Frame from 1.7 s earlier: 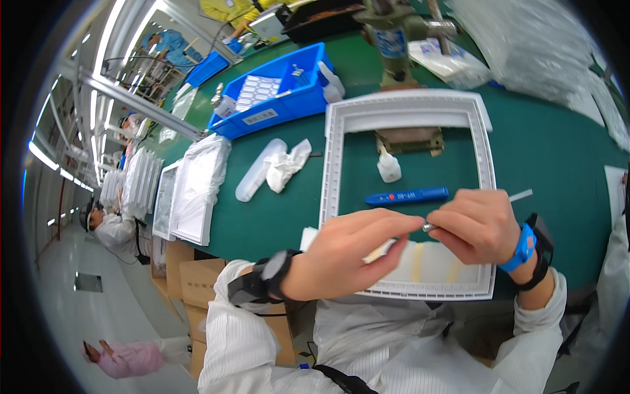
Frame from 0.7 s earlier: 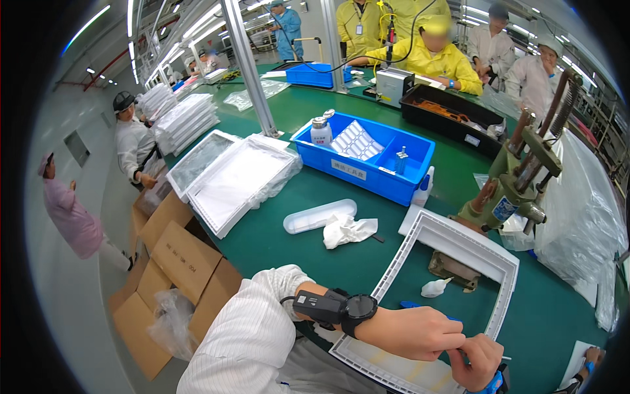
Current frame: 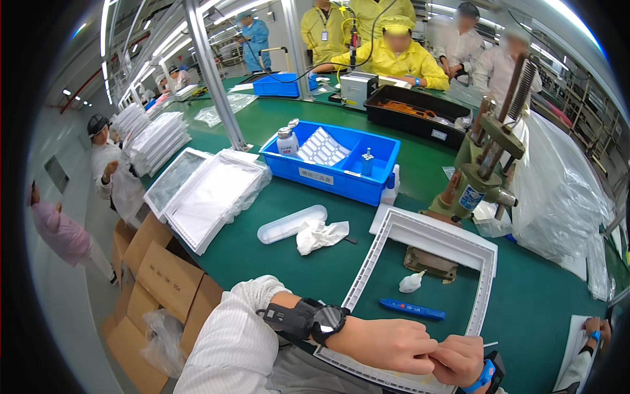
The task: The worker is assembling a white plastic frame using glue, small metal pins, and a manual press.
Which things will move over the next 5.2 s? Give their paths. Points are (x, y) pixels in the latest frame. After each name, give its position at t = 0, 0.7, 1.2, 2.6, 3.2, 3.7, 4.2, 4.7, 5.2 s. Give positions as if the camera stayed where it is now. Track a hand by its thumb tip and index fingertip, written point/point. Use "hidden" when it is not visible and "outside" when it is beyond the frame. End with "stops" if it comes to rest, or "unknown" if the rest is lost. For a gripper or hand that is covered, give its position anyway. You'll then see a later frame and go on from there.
left hand: (415, 363)/(411, 359) (408, 381)/(402, 375) (396, 391)/(400, 387) (352, 275)/(358, 273) (349, 278)/(357, 278) (348, 280)/(360, 280) (356, 279)/(376, 253) (363, 279)/(374, 276) (365, 280)/(377, 277)
right hand: (431, 356)/(430, 351) (420, 371)/(422, 368) (414, 377)/(421, 374) (430, 354)/(437, 346) (430, 355)/(436, 347) (430, 355)/(436, 349) (430, 353)/(435, 347) (431, 349)/(436, 344) (435, 342)/(438, 335)

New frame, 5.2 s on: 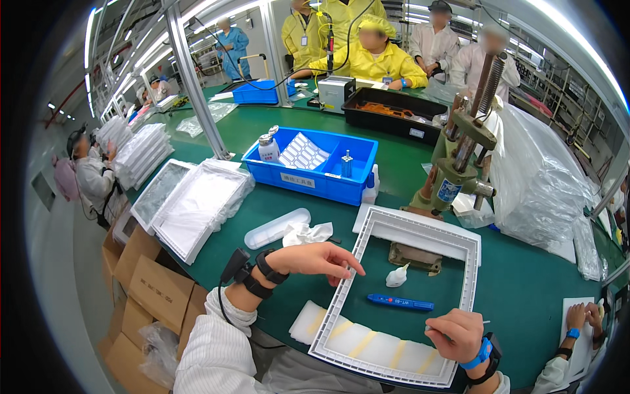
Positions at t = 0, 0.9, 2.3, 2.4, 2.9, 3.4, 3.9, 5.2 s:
thin metallic rod: (458, 325) (460, 326) (458, 328) (457, 329) (456, 333) (455, 335) (452, 336) (450, 339)
left hand: (352, 277)/(363, 273) (412, 334)/(417, 329) (408, 332)/(404, 326) (408, 332)/(404, 327) (407, 334)/(402, 332) (403, 343)/(398, 338) (394, 353)/(387, 349) (388, 336)/(394, 334)
right hand: (426, 332)/(429, 325) (427, 322)/(430, 317) (418, 332)/(424, 327) (417, 333)/(425, 327) (416, 337)/(423, 333) (410, 343)/(421, 340) (402, 356)/(416, 352) (409, 341)/(423, 341)

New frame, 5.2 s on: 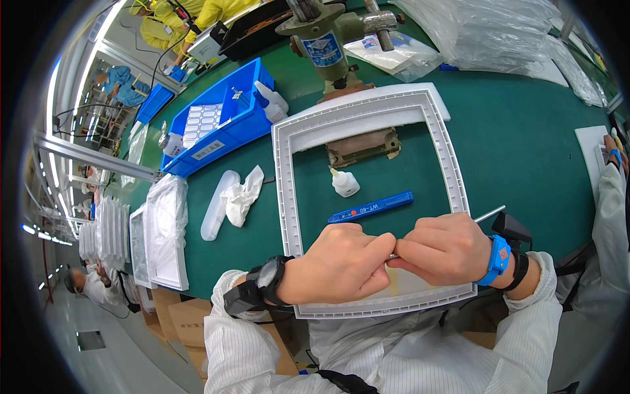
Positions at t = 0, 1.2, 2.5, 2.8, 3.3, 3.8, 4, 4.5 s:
thin metallic rod: (450, 236) (521, 154) (515, 148) (511, 144) (511, 146) stops
left hand: (369, 264)/(372, 259) (402, 213)/(418, 207) (450, 185)/(454, 178) (452, 178)/(454, 170) (455, 184)/(453, 178) (448, 183)/(450, 177) (450, 186)/(450, 178) (443, 185)/(445, 175)
right hand: (396, 260)/(414, 254) (497, 138)/(505, 133) (504, 140)/(506, 139) (500, 135)/(502, 136) (500, 136)/(501, 137) unknown

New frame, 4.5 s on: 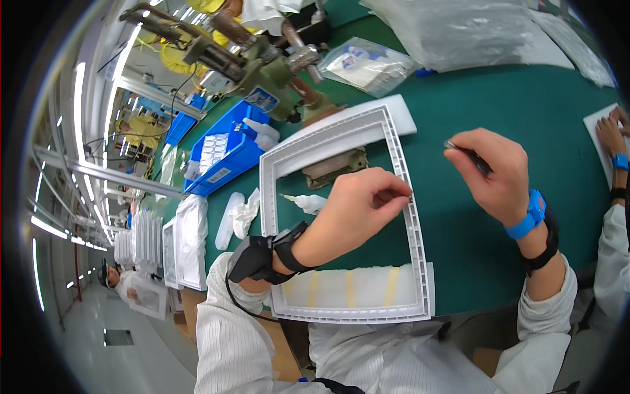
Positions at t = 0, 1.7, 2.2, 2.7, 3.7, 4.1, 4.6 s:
thin metallic rod: (476, 161) hidden (482, 166) (470, 167) (457, 168) (490, 162) hidden
left hand: (404, 204)/(407, 193) (394, 207)/(410, 203) (389, 210)/(414, 203) (405, 215)/(416, 206) (317, 223)/(325, 216) (228, 194)/(225, 185) (255, 188)/(255, 183)

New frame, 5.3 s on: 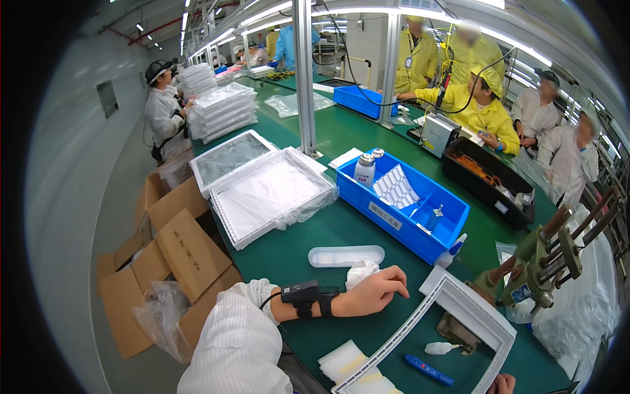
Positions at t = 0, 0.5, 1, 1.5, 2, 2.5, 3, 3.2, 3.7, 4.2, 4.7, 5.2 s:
thin metallic rod: hidden hidden hidden hidden outside (505, 393) stops
short dark stick: (398, 289) (398, 289) (398, 289) (398, 289) (398, 289) (398, 289) (398, 289) (398, 289) (398, 289) (401, 290) (412, 289) (409, 288)
left hand: (393, 293)/(404, 296) (393, 306)/(403, 309) (392, 305)/(401, 312) (396, 304)/(403, 310) (396, 306)/(403, 311) (393, 299)/(403, 301) (399, 319)/(416, 314) (401, 318)/(413, 318) (392, 268)/(398, 266) (396, 288)/(398, 286) (409, 289)/(413, 283) (406, 290)/(408, 285)
right hand: (493, 383)/(496, 375) (495, 381)/(497, 375) (495, 381)/(499, 373) (496, 379)/(501, 369) (498, 383)/(499, 379) (496, 379)/(499, 372) (490, 377)/(493, 368) (451, 380)/(456, 367) (457, 386)/(461, 376) (535, 353)/(535, 343) (498, 345)/(498, 339) (422, 381)/(429, 369)

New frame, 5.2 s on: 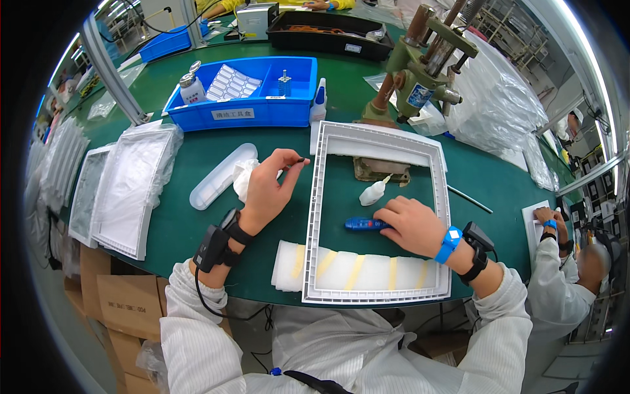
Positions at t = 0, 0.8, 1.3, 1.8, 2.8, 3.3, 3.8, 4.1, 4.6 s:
blue pen-shaped tester: (377, 225) (398, 176) (394, 171) (417, 162) (351, 214) (370, 248) (393, 256) (395, 254) (391, 259)
short dark stick: (298, 161) (305, 174) (310, 180) stops
left hand: (298, 165)/(296, 159) (302, 176)/(308, 169) (308, 185)/(315, 178) (310, 184)/(318, 175) (310, 182)/(317, 171) (313, 179)/(318, 170) (309, 177)/(311, 169) (307, 176)/(311, 168) (301, 179)/(306, 173)
right hand: (386, 235)/(382, 221) (395, 159)/(391, 174) (392, 152)/(390, 170) (419, 145)/(408, 157) (351, 218)/(355, 211) (384, 257)/(372, 245) (411, 272)/(395, 275) (409, 269)/(394, 271) (416, 230)/(410, 221)

